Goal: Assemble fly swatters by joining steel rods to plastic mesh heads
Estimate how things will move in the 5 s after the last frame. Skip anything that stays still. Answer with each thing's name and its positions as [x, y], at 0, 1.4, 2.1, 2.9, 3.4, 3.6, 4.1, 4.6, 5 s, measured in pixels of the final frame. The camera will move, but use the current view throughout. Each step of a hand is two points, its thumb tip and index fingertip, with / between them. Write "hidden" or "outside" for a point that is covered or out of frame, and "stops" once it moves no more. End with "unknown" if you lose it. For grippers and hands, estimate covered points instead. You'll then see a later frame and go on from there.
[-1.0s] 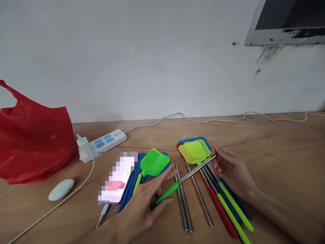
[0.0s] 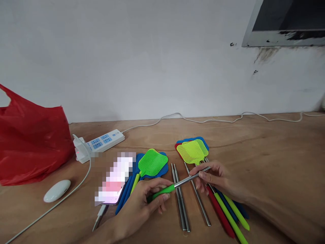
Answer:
steel rod with green grip: [180, 183] [213, 176] [202, 167] [216, 179] [218, 203] [217, 203] [217, 196] [220, 202] [220, 204]
green mesh swatter head: [153, 163] [158, 166] [160, 179] [159, 169] [159, 169] [161, 170] [156, 165] [159, 169] [159, 168]
left hand: [173, 194]/[175, 188] [147, 178]/[160, 162] [158, 196]/[161, 176] [163, 186]/[157, 167] [164, 185]/[157, 167] [166, 188]/[158, 168] [153, 168]/[148, 151] [157, 175]/[151, 152] [157, 173]/[152, 149]
right hand: [198, 175]/[190, 178] [225, 161]/[219, 174] [199, 166]/[196, 171] [198, 160]/[207, 179] [194, 197]/[186, 202] [194, 198]/[186, 206] [194, 186]/[185, 188] [192, 191]/[182, 191] [190, 189]/[182, 192]

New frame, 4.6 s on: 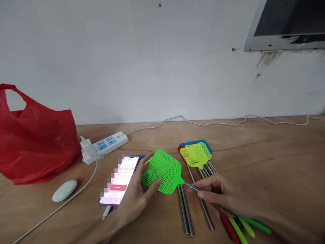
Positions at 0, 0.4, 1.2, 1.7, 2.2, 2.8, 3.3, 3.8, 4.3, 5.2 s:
steel rod with green grip: [224, 206] [224, 208] [226, 185] [230, 191] [234, 191] [233, 194] [231, 194] [233, 196] stops
green mesh swatter head: [162, 171] [163, 170] [198, 131] [201, 138] [203, 139] [194, 142] [194, 148] stops
left hand: [161, 177]/[155, 154] [161, 176]/[156, 152] [165, 183]/[168, 187] [162, 183]/[166, 187] [161, 186]/[166, 188] [158, 183]/[163, 185] [150, 173]/[154, 167] [152, 177]/[146, 182] [158, 184]/[154, 195] [157, 188]/[151, 195]
right hand: [196, 194]/[185, 195] [193, 192]/[185, 195] [210, 153]/[205, 163] [211, 152]/[201, 159] [212, 150]/[201, 157] [204, 158]/[200, 157] [208, 164]/[204, 157] [202, 167]/[199, 168] [201, 170]/[198, 173] [201, 170]/[197, 174]

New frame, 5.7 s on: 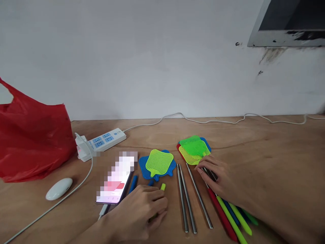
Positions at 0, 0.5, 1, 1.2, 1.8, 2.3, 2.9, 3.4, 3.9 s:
yellow-green plastic grip: [160, 197] [165, 212] [163, 209] [163, 212] [167, 201] [167, 199] [167, 194] [168, 198] [185, 202]
telescopic steel rod: [199, 195] [199, 195] [204, 201] [205, 202] [207, 184] [200, 170] [201, 167] [200, 180] [206, 168]
blue plastic grip: [150, 185] [156, 210] stops
left hand: [163, 208]/[159, 219] [163, 190]/[163, 195] [169, 200]/[160, 205] [168, 210]/[159, 213] [168, 201]/[164, 206] [168, 200]/[162, 204] [171, 196]/[164, 200] [172, 201]/[164, 205] [167, 193]/[166, 199]
right hand: [200, 169]/[197, 173] [198, 186]/[188, 185] [195, 191]/[198, 193] [198, 190]/[200, 191] [201, 173]/[202, 156] [208, 158]/[202, 162] [208, 159]/[201, 163] [197, 186]/[189, 182] [203, 169]/[196, 173]

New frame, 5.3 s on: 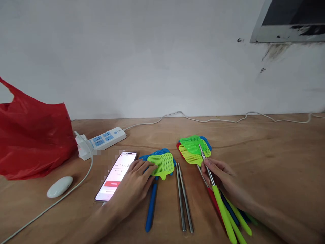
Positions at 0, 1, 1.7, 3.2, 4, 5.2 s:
yellow-green mesh swatter head: [161, 164] [160, 172] [156, 178] [161, 171] [225, 142] [214, 151]
yellow-green plastic grip: [223, 213] [245, 220] [251, 225] [250, 225] [180, 196] [159, 195]
telescopic steel rod: [207, 167] [197, 191] [200, 200] [204, 197] [201, 167] [183, 175]
left hand: [152, 174]/[158, 170] [152, 185]/[172, 174] [154, 200]/[177, 195] [148, 162]/[152, 153] [163, 185]/[160, 196] [168, 192]/[162, 204]
right hand: [203, 160]/[203, 174] [193, 191]/[183, 189] [191, 195]/[181, 201] [191, 190]/[189, 193] [209, 156]/[204, 160] [208, 158]/[199, 159]

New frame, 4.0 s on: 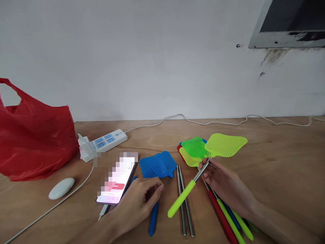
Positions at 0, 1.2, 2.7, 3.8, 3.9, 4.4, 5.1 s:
yellow-green mesh swatter head: [225, 145] [214, 154] [223, 181] [232, 171] [233, 170] [221, 176] [217, 139]
yellow-green plastic grip: [181, 199] [161, 196] hidden [132, 207] [132, 206] [156, 207] [200, 219]
telescopic steel rod: [202, 170] [184, 177] [180, 194] [180, 191] [180, 190] [183, 196] [207, 179]
left hand: [164, 188]/[161, 199] [169, 194]/[163, 207] [168, 202]/[161, 206] [141, 205]/[134, 210] [142, 205]/[136, 209] [164, 204]/[157, 210] [163, 184]/[159, 191]
right hand: [210, 158]/[204, 162] [209, 161]/[200, 161] [187, 189]/[192, 192] [216, 180]/[214, 187] [215, 179]/[214, 187] [199, 189]/[198, 196] [216, 170]/[204, 170]

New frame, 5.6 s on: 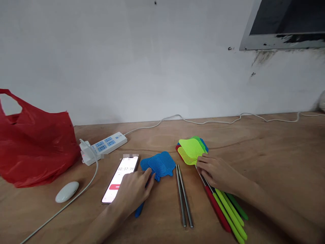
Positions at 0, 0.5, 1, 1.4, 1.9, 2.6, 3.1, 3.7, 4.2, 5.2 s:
yellow-green plastic grip: [227, 210] [226, 217] stops
telescopic steel rod: [208, 179] [208, 169] [208, 169] hidden hidden hidden hidden hidden hidden hidden
telescopic steel rod: [185, 196] [185, 196] [189, 197] [189, 196] [197, 198] [192, 168] [192, 178] [205, 152] [195, 154] [190, 159]
blue plastic grip: [143, 201] [143, 201] [149, 198] [151, 199] [155, 198] [162, 191] [165, 195] [207, 189] [211, 193] [211, 197]
blue mesh swatter head: [162, 164] [162, 164] [162, 164] [162, 164] [162, 164] [162, 164] [162, 164] [162, 164] [164, 170] [163, 177]
left hand: [152, 174]/[147, 182] [156, 188]/[152, 191] [157, 188]/[150, 193] [160, 191]/[152, 197] [161, 198]/[154, 200] [164, 194]/[163, 194] [167, 199]/[166, 198] [167, 192]/[169, 185] [164, 188]/[167, 179] [164, 192]/[156, 188]
right hand: [201, 168]/[199, 174] [183, 189]/[180, 188] [189, 187]/[190, 188] [188, 185]/[195, 189] [193, 189]/[198, 192] [194, 163]/[191, 167] [184, 186]/[180, 184] [203, 153]/[201, 163] [197, 157]/[196, 168] [191, 163]/[188, 171]

